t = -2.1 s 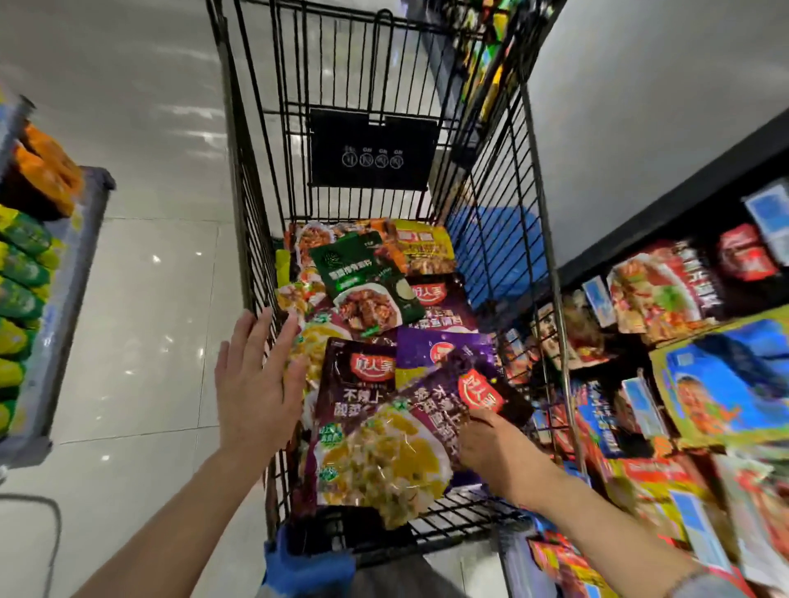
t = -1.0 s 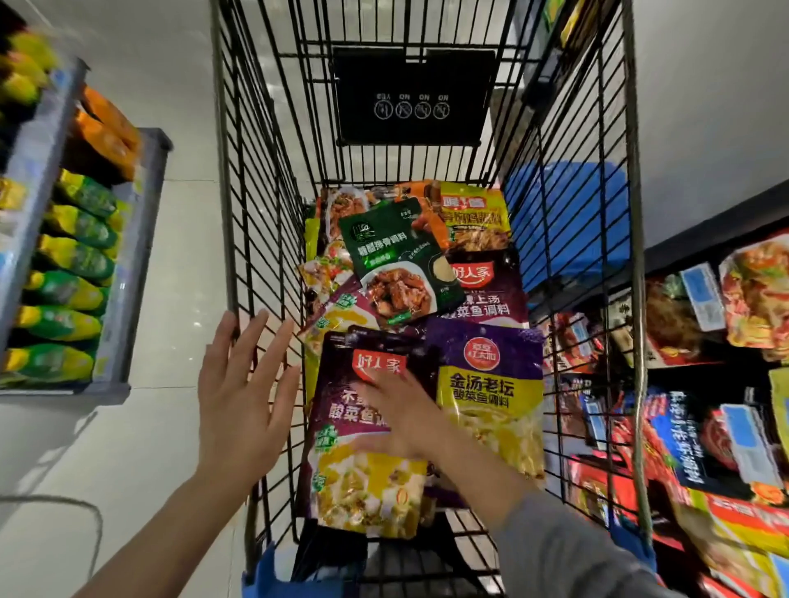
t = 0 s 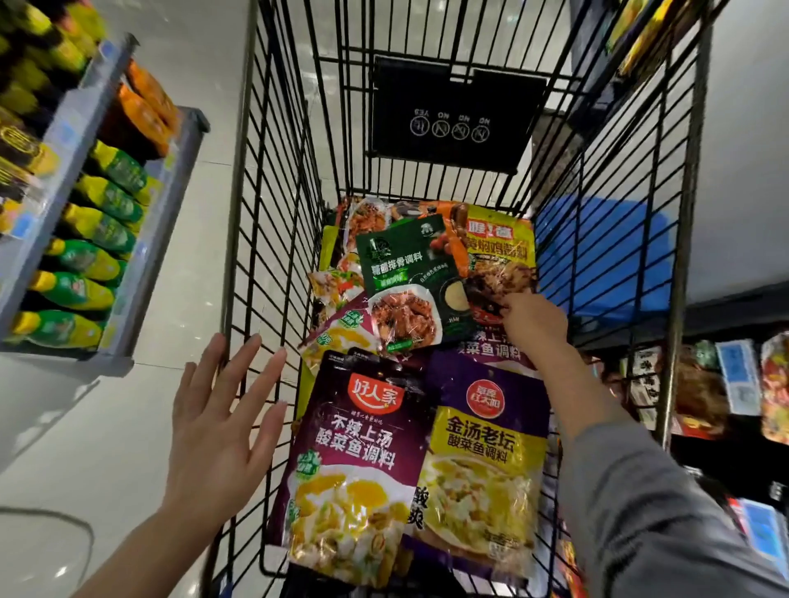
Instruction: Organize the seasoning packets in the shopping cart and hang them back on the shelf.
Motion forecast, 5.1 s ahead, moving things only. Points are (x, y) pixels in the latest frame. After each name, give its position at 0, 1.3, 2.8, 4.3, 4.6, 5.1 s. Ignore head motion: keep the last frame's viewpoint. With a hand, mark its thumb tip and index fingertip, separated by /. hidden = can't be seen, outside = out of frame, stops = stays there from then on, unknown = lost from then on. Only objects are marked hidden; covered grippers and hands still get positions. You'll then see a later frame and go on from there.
maroon fish seasoning packet: (496, 339) (479, 496) (464, 501) hidden hidden hidden
maroon fish seasoning packet: (345, 333) hidden (529, 275) (462, 413) (462, 414) (466, 423)
right hand: (516, 308)/(506, 304) (552, 412)/(541, 407) (576, 277)/(561, 281) (473, 348)/(503, 322) (485, 342)/(502, 326) (527, 353)/(522, 334)

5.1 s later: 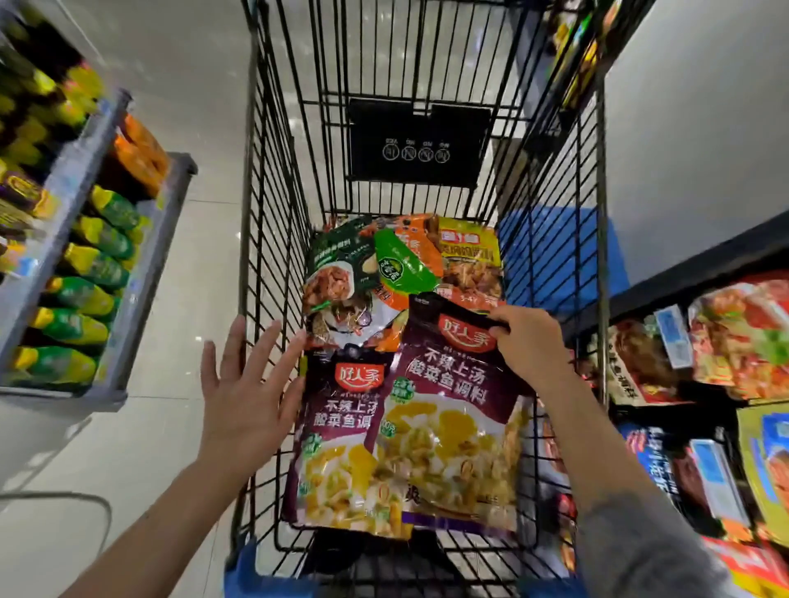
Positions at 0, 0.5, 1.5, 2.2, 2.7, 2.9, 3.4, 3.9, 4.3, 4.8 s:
maroon fish seasoning packet: (343, 444) (343, 444) (343, 444) (343, 444) (355, 439) (354, 442) (373, 448) (371, 451) (367, 434) (368, 446)
maroon fish seasoning packet: (450, 395) (471, 504) (534, 509) (536, 453) (529, 440) (524, 440) (520, 442) (518, 454) (520, 446) (524, 451)
left hand: (297, 373)/(297, 333) (453, 398)/(467, 386) (547, 401)/(551, 391) (357, 374)/(363, 355) (364, 360)/(357, 349) (354, 369)/(353, 352) (372, 394)/(386, 387) (369, 378)/(368, 379) (354, 353)/(363, 344) (352, 363)/(366, 353)
right hand: (493, 323)/(488, 309) (540, 471)/(526, 445) (627, 465)/(620, 469) (628, 414)/(620, 403) (615, 413)/(610, 405) (609, 419)/(603, 410) (592, 426)/(592, 413) (591, 447)/(589, 433) (593, 440)/(584, 431) (597, 447)/(597, 430)

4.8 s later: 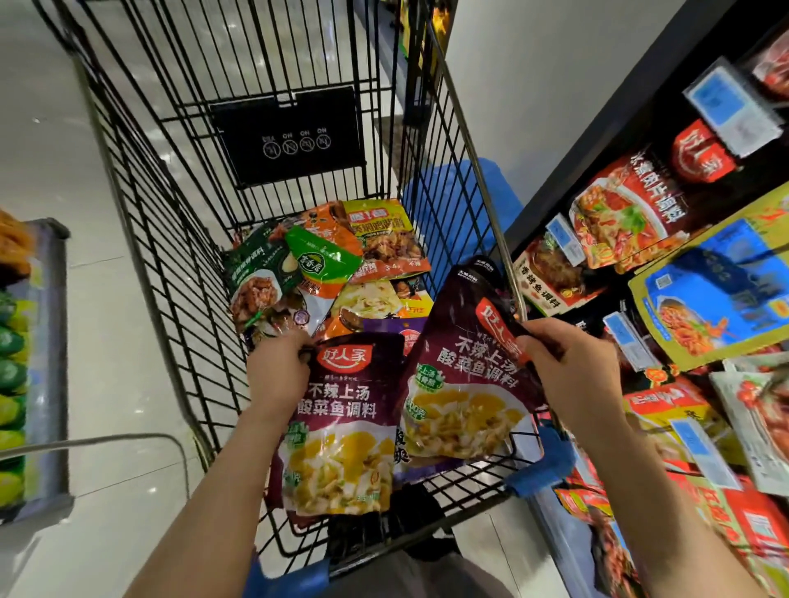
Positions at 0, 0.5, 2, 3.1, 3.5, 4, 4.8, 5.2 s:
maroon fish seasoning packet: (340, 425) (333, 470) (325, 494) hidden hidden hidden hidden hidden
maroon fish seasoning packet: (469, 366) (469, 379) (657, 328) hidden hidden hidden hidden hidden
left hand: (299, 354)/(309, 341) (268, 472)/(284, 458) (312, 321)/(301, 261) unknown
right hand: (521, 337)/(518, 325) (527, 347)/(523, 343) outside unknown

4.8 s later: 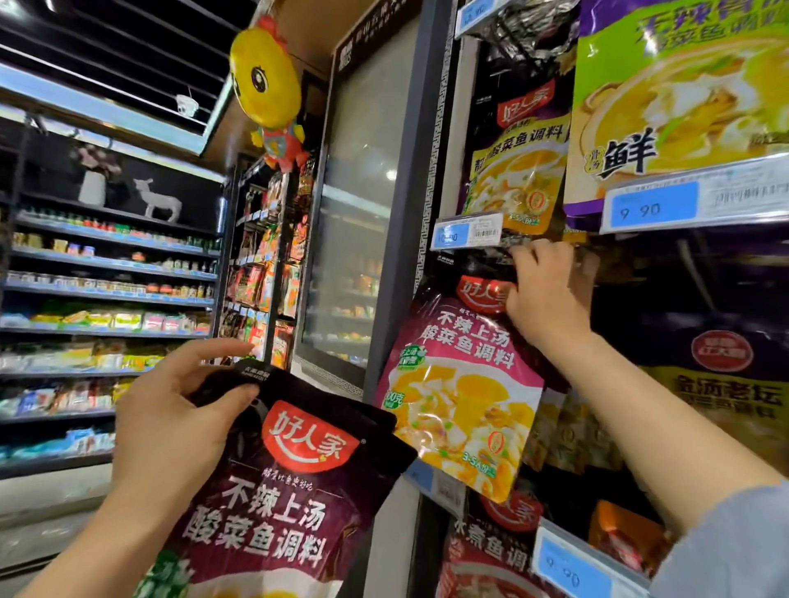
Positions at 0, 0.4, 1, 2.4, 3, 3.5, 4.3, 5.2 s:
maroon fish seasoning packet: (265, 530) (248, 548) (218, 579) (462, 404) (447, 377) (460, 380) (466, 392) (498, 379)
maroon fish seasoning packet: (466, 376) (489, 371) (514, 390) hidden hidden hidden hidden hidden
left hand: (263, 384)/(260, 346) (251, 383)/(250, 346) (237, 359)/(242, 322) (399, 278)/(422, 264) (408, 284)/(421, 254) (435, 271)/(423, 251) (448, 340)/(443, 319) (379, 440)/(375, 364)
right hand: (511, 286)/(517, 261) (427, 397)/(426, 350) (351, 395)/(329, 355) (498, 268)/(538, 244) (491, 260)/(508, 252) (493, 249)/(514, 241) (492, 308)/(498, 290) (454, 382)/(459, 333)

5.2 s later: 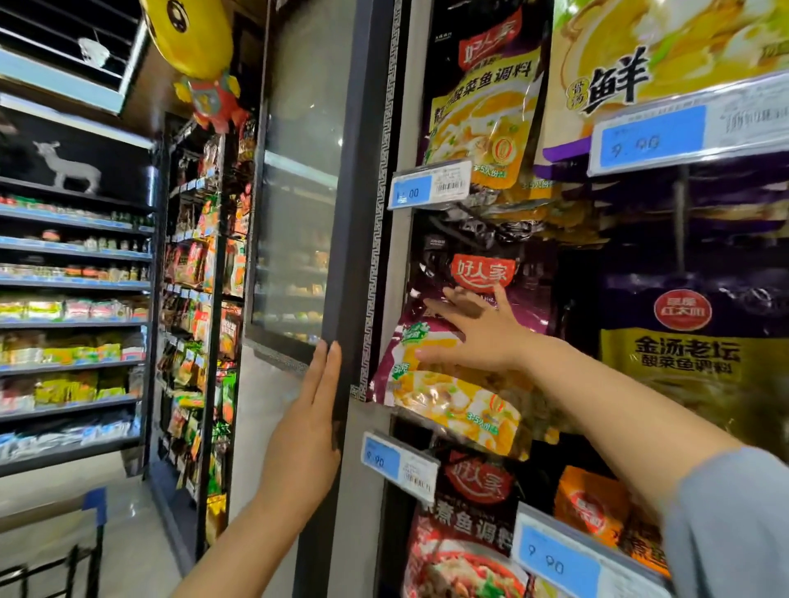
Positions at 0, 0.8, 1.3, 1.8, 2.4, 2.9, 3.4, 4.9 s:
maroon fish seasoning packet: (466, 351) (475, 353) (478, 349) (487, 366) hidden hidden hidden hidden
left hand: (337, 428)/(328, 342) (309, 473)/(297, 377) (361, 476)/(342, 396) (227, 555)/(241, 476) unknown
right hand: (419, 357)/(422, 304) (434, 361)/(460, 295) (424, 376)/(440, 312) (362, 388)/(375, 359) unknown

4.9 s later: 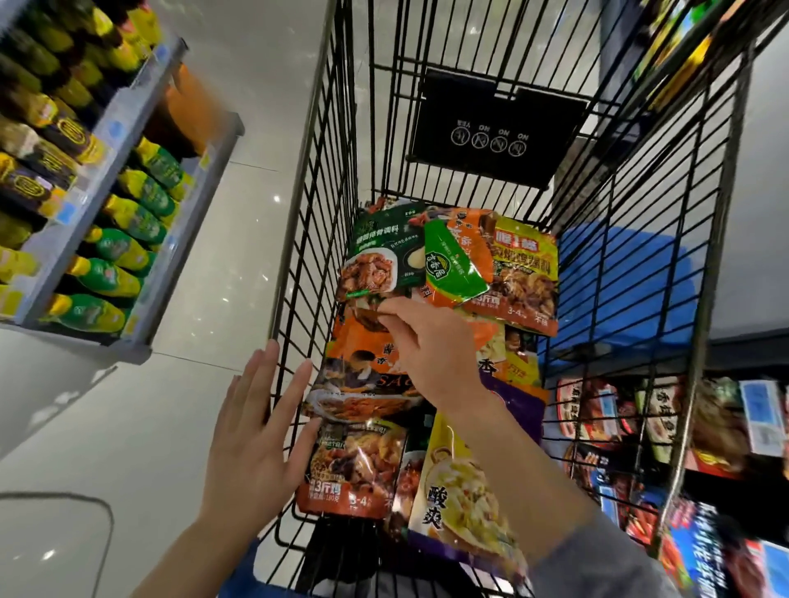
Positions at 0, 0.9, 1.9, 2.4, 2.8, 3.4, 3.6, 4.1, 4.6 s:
dark green sparerib seasoning packet: (383, 253) (383, 253) (383, 253) (383, 253) (383, 253) (383, 253) (383, 253) (409, 267) (520, 457)
purple and yellow seasoning packet: (471, 481) (471, 481) (480, 473) (478, 478) (467, 545) (386, 454) (382, 426) (377, 421) (377, 421)
orange and black chicken sauce packet: (367, 364) (390, 430) (385, 333) stops
left hand: (311, 415)/(303, 359) (298, 408)/(300, 355) (322, 428)/(318, 374) (315, 432)/(312, 378) (432, 494)/(436, 430) (317, 405)/(324, 399) (321, 399)/(322, 389) (333, 386)/(329, 353) (339, 388)/(330, 346)
right hand: (386, 313)/(377, 307) (393, 331)/(384, 308) (430, 497)/(476, 433) (485, 392)/(488, 382) (490, 479)/(482, 476) (445, 382)/(452, 393) (420, 328)/(426, 325) (449, 267)/(450, 254) (590, 440)/(580, 418)

